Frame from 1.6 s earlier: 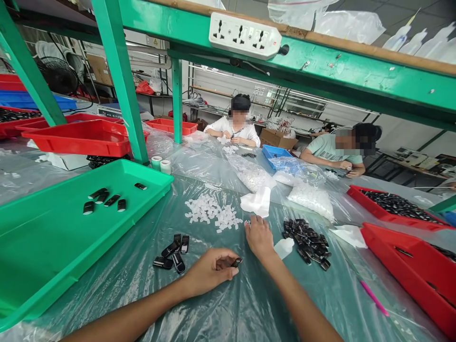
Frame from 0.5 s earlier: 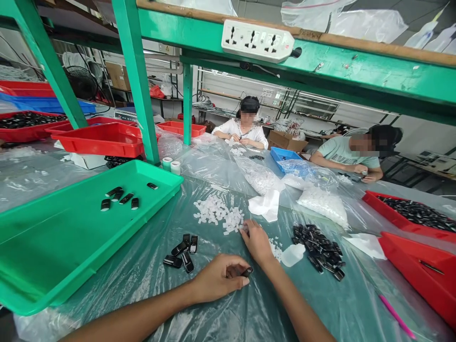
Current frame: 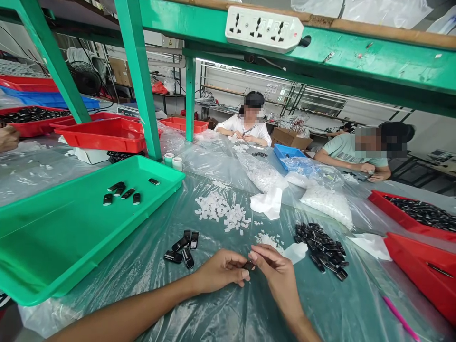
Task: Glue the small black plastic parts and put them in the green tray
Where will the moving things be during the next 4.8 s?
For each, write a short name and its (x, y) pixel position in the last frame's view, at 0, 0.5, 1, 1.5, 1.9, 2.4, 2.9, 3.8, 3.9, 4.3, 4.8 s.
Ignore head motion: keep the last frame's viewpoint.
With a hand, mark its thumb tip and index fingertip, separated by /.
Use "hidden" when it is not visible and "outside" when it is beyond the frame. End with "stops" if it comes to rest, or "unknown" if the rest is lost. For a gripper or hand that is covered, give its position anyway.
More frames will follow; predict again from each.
small black plastic part: (248, 265) (245, 264) (245, 259) (239, 251) (241, 255) (242, 260) (242, 262) (241, 262) (241, 262) (245, 261) (232, 228)
tiny white plastic piece: hidden hidden hidden hidden (264, 251) (251, 259) (251, 260) hidden hidden hidden hidden
left hand: (252, 274)/(256, 277) (252, 268)/(255, 281) (249, 262)/(250, 277) (244, 250)/(250, 252) (245, 251)/(251, 260) (250, 264)/(256, 271) (250, 263)/(257, 271) (249, 263)/(252, 273) (250, 264)/(253, 273) (246, 249)/(257, 270) (235, 231)/(239, 221)
right hand: (254, 252)/(250, 247) (253, 262)/(250, 254) (249, 267)/(247, 251) (270, 254)/(265, 255) (267, 252)/(264, 258) (257, 258)/(257, 267) (256, 260)/(255, 267) (253, 260)/(251, 258) (253, 259)/(253, 258) (262, 252)/(259, 257) (263, 254)/(264, 262)

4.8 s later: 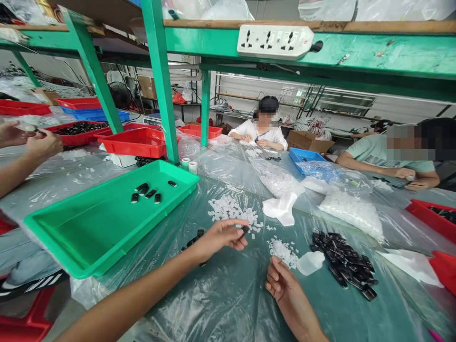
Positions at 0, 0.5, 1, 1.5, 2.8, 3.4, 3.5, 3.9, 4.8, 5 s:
small black plastic part: (243, 230) (194, 217) (150, 205) stops
small black plastic part: (202, 253) (202, 253) (202, 253) (208, 260) (259, 254) (247, 252) (247, 252) (254, 254) (252, 258) (252, 259)
translucent glue bottle: (311, 262) (311, 262) (311, 262) (311, 262) (311, 262) (311, 262) (309, 259) (312, 254) (292, 260) (284, 262)
left hand: (245, 231)/(249, 223) (184, 200)/(181, 186) (201, 241)/(212, 234) (206, 262)/(215, 263) (261, 260)/(267, 253) (260, 258)/(252, 258) (260, 259)/(254, 260) (257, 256)/(261, 255) (258, 266)/(260, 260) (258, 268)/(259, 260)
right hand: (274, 258)/(275, 266) (270, 260)/(269, 268) (270, 261)/(269, 269) (269, 262)/(267, 270) (264, 263)/(264, 259) (331, 267)/(329, 250) (322, 273)/(319, 255) (308, 258)/(306, 251) (304, 254)/(291, 254) (296, 253)/(285, 257)

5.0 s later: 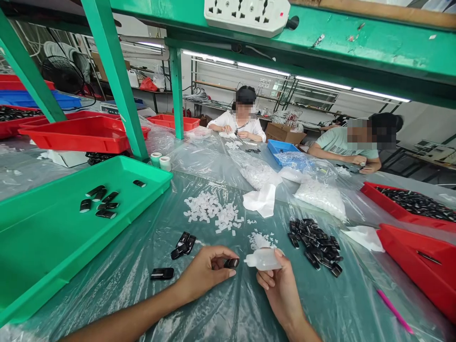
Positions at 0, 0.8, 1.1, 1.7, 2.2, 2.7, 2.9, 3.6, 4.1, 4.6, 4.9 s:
translucent glue bottle: (264, 259) (263, 267) (262, 269) (264, 269) (265, 270) stops
right hand: (276, 249)/(265, 254) (265, 264)/(260, 258) (265, 265)/(260, 259) (266, 265)/(261, 260) (267, 267)/(263, 262) (267, 267)/(262, 261) (267, 267)/(261, 262) (266, 268)/(261, 262) (266, 267)/(262, 261) (266, 270)/(262, 262) (264, 272)/(261, 262)

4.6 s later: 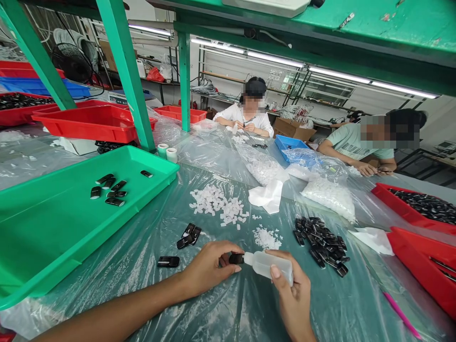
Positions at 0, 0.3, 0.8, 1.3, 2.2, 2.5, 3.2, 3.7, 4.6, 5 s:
translucent glue bottle: (269, 266) (269, 267) (270, 270) (272, 272) (271, 273) (271, 276) (274, 264) (272, 271) (272, 265) (278, 254)
right hand: (272, 265)/(267, 257) (270, 267)/(267, 257) (271, 268)/(266, 262) (270, 270)/(268, 262) (269, 273)/(268, 262) (266, 276)/(267, 265) (280, 259)/(269, 254) (269, 271)/(268, 259) (281, 259)/(268, 255) (294, 253)/(279, 245)

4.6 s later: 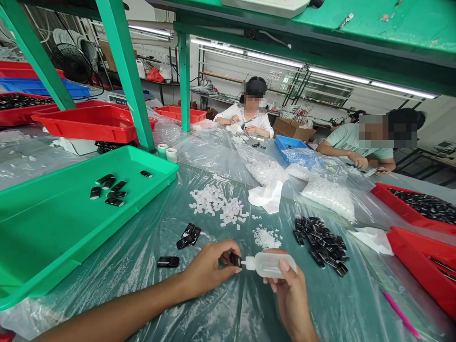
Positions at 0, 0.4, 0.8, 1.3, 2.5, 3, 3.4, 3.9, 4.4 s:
translucent glue bottle: (272, 265) (278, 254) (273, 255) (269, 260) (283, 243) (293, 253) (304, 260) (306, 267) (306, 267)
pink pen-shaped tool: (401, 314) (401, 314) (401, 314) (401, 314) (401, 314) (401, 314) (401, 314) (397, 293) (392, 269)
right hand: (281, 259)/(267, 255) (294, 253)/(279, 245) (286, 252)/(271, 246) (276, 253)/(264, 250) (286, 253)/(279, 238) (289, 258)/(294, 247) (299, 272)/(305, 256) (378, 277)/(378, 275) (403, 254)/(392, 244)

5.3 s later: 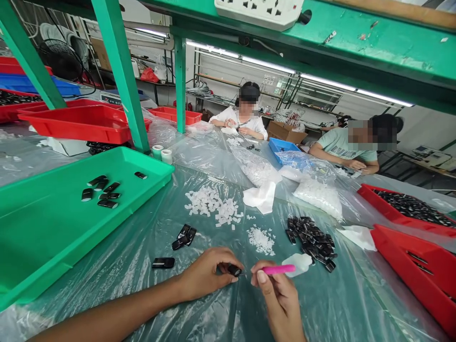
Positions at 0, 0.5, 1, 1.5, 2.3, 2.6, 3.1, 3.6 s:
small black plastic part: (234, 271) (234, 272) (232, 268) (232, 268) (233, 270) (235, 277) (233, 262) (233, 260)
pink pen-shaped tool: (278, 270) (272, 271) (272, 302) (311, 310) (322, 280) stops
small white plastic insert: hidden hidden hidden hidden hidden (232, 228) (240, 231) (237, 255)
left hand: (238, 278)/(247, 273) (234, 279)/(245, 278) (239, 277)/(244, 270) (239, 278)/(246, 272) (240, 279)/(245, 274) (241, 288)/(247, 281) (240, 268)/(244, 269) (240, 264)/(229, 277)
right hand: (261, 272)/(254, 277) (256, 276)/(248, 281) (254, 288)/(245, 289) (280, 290)/(271, 283) (323, 267)/(324, 254) (240, 233)/(233, 231) (247, 232)/(238, 228) (243, 259)/(236, 250)

